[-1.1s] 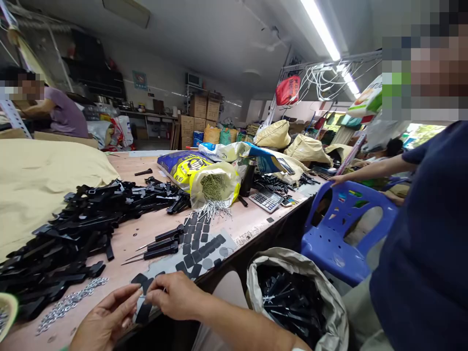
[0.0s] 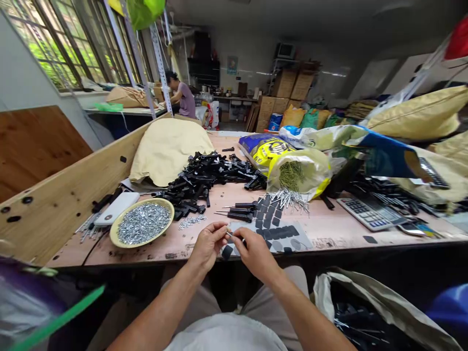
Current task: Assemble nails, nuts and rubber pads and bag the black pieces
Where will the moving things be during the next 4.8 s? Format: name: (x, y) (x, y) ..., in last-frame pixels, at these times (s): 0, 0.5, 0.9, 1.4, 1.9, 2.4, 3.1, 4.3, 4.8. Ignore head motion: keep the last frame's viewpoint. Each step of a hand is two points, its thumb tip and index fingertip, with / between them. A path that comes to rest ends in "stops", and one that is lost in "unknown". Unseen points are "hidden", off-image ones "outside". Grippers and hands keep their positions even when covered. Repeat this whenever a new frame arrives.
black plastic piece with nail: (233, 235) (233, 236) (231, 235) (232, 238) (230, 238) (230, 239) (234, 247) hidden hidden
left hand: (230, 229)/(226, 226) (230, 230)/(227, 230) (232, 229)/(228, 235) (237, 234)/(230, 238) (231, 232)/(227, 239) (229, 236)/(229, 238) (233, 243)/(232, 240) (198, 225)/(202, 225) (201, 224)/(201, 227)
right hand: (234, 238)/(233, 242) (236, 238)/(233, 243) (232, 238)/(232, 242) (231, 239)/(233, 245) (233, 239)/(231, 244) (227, 238)/(230, 250) (234, 247)/(235, 257) (333, 297)/(335, 293) (232, 222)/(230, 220)

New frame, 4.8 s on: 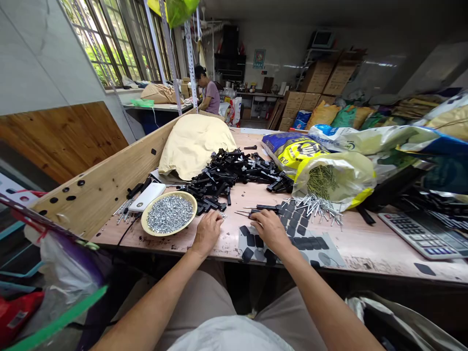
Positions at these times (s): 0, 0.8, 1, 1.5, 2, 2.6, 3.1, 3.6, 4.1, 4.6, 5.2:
black plastic piece with nail: (256, 216) (244, 235) (245, 243) (254, 247) (259, 246) (259, 247) (260, 250) (335, 245) (259, 258) hidden hidden
black plastic piece with nail: (268, 210) (268, 210) (268, 210) (268, 210) (268, 210) (268, 210) (268, 210) (268, 210) (268, 210) (268, 210) (257, 214)
left hand: (222, 221)/(222, 224) (239, 229)/(236, 233) (243, 233)/(237, 239) (254, 243)/(249, 243) (258, 243)/(251, 244) (258, 245)/(252, 243) (260, 244)/(256, 241) (240, 234)/(234, 222) (212, 228)/(215, 223) (221, 220)/(225, 218) (225, 217)/(227, 220)
right hand: (253, 222)/(251, 220) (245, 239)/(242, 240) (246, 243)/(245, 249) (252, 251)/(252, 256) (254, 248)/(255, 252) (256, 250)/(253, 252) (254, 248)/(256, 255) (327, 245)/(321, 247) (261, 257)/(262, 262) (350, 294)/(350, 292) (248, 213)/(248, 214)

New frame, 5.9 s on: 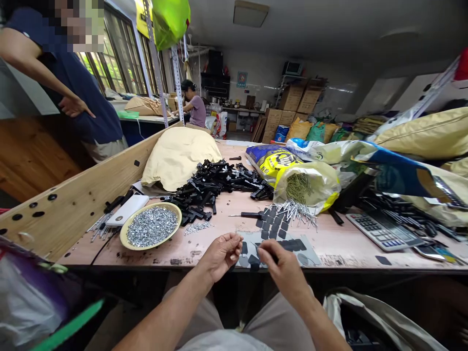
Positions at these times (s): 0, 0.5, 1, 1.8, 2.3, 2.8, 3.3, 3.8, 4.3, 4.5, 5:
black plastic piece with nail: (258, 247) (247, 251) (248, 255) (252, 254) (254, 254) (254, 255) (253, 250) (253, 252) (305, 245) (246, 261) (306, 290)
left hand: (244, 239)/(238, 244) (244, 242)/(239, 249) (244, 246)/(240, 253) (250, 243)/(245, 250) (252, 243)/(247, 249) (251, 245)/(246, 250) (250, 244)/(248, 246) (249, 240)/(246, 247) (239, 241)/(234, 229) (236, 237)/(230, 227) (223, 233)/(218, 225)
right hand: (260, 250)/(260, 254) (248, 253)/(248, 259) (251, 256)/(250, 262) (252, 255)/(252, 265) (254, 253)/(253, 262) (251, 253)/(253, 265) (252, 248)/(253, 261) (249, 248)/(250, 261) (295, 248)/(298, 251) (247, 259)/(253, 262) (291, 247)/(293, 254)

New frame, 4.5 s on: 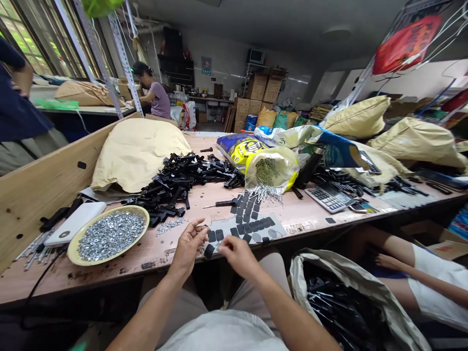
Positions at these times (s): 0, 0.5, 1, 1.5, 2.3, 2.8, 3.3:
black plastic piece with nail: (221, 248) (274, 260) hidden hidden hidden hidden hidden
black plastic piece with nail: (224, 203) (224, 203) (224, 203) (218, 206) (204, 227) (208, 231) (211, 232)
left hand: (208, 228)/(204, 220) (196, 226)/(191, 220) (168, 233)/(176, 226) (187, 224)/(188, 226) (199, 224)/(196, 228) (204, 226)/(200, 231) (208, 225)/(204, 231)
right hand: (223, 246)/(228, 247) (260, 226)/(264, 232) (316, 271)/(316, 268) (216, 210)/(214, 206) (207, 228)/(205, 230) (211, 234)/(209, 237) (212, 233)/(212, 239)

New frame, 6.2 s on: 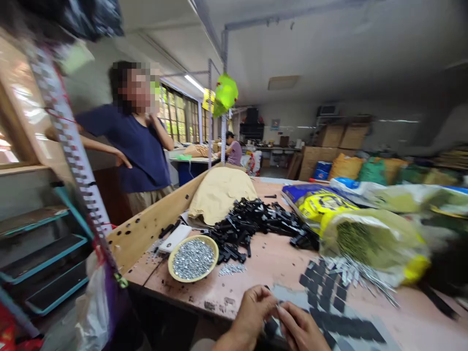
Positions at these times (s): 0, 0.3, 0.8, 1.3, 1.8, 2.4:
black plastic piece with nail: (279, 305) (344, 317) (293, 329) outside hidden hidden
left hand: (282, 300)/(275, 307) (271, 291)/(267, 279) (246, 279)/(243, 269) (246, 287)/(243, 278) outside outside
right hand: (276, 311)/(275, 328) (346, 320)/(346, 327) (286, 330)/(289, 342) outside outside outside

